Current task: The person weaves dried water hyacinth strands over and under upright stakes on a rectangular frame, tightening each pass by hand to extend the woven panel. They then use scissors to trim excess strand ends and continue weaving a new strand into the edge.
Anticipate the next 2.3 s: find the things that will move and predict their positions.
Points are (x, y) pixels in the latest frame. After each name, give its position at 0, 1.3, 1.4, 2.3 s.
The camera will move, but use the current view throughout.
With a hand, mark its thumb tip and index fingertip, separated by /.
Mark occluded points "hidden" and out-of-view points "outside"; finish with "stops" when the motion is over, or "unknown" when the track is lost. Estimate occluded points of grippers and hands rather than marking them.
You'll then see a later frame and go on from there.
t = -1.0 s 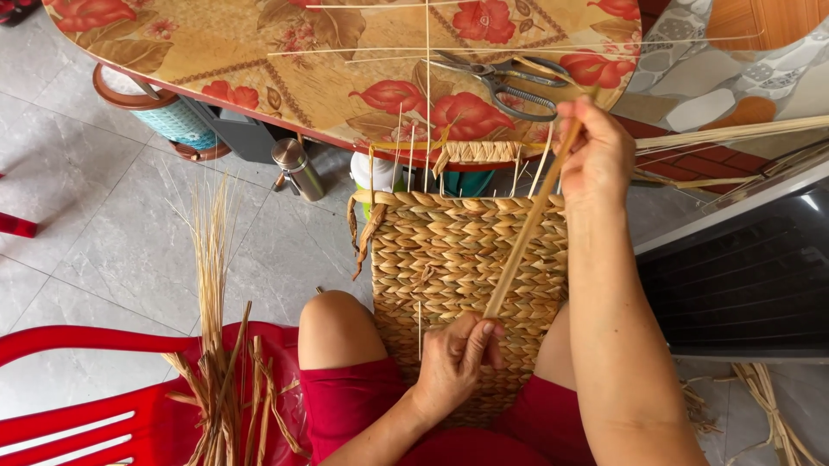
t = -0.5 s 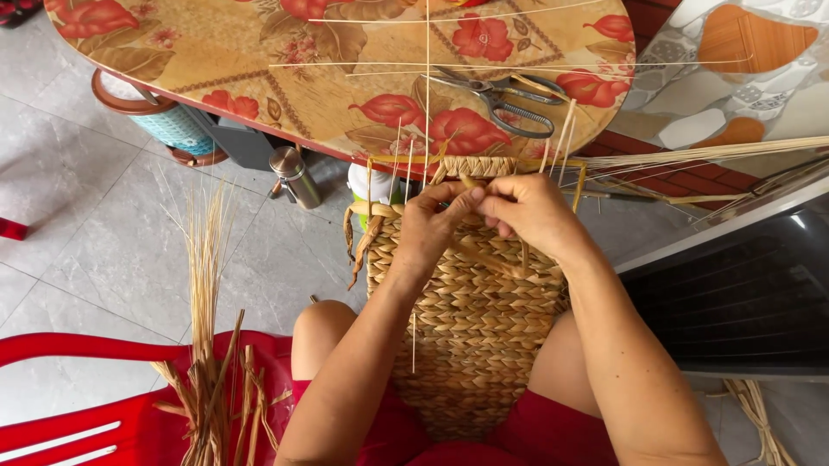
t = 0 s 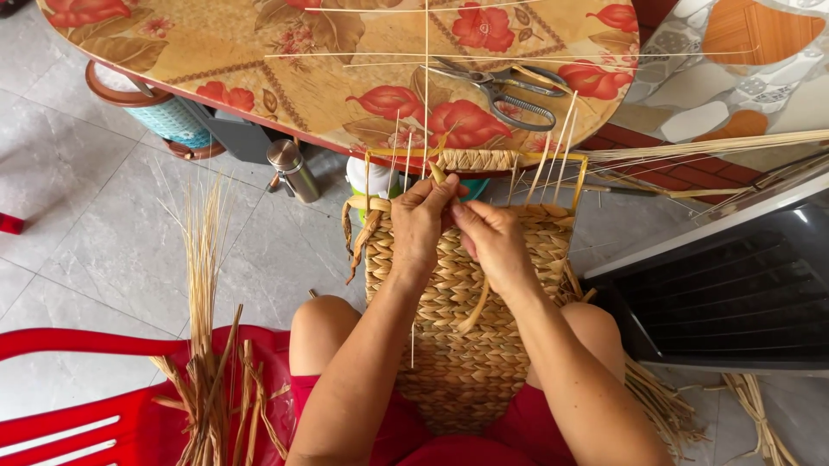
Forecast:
dried water hyacinth strand: (474, 252) (447, 198) (447, 198) (435, 203)
left hand: (453, 180)/(462, 193) (433, 191)/(432, 195) (434, 190)/(435, 189) (419, 209)/(410, 213)
right hand: (457, 209)/(449, 228) (465, 206)/(469, 215) (470, 206)/(469, 213) (458, 201)/(461, 202)

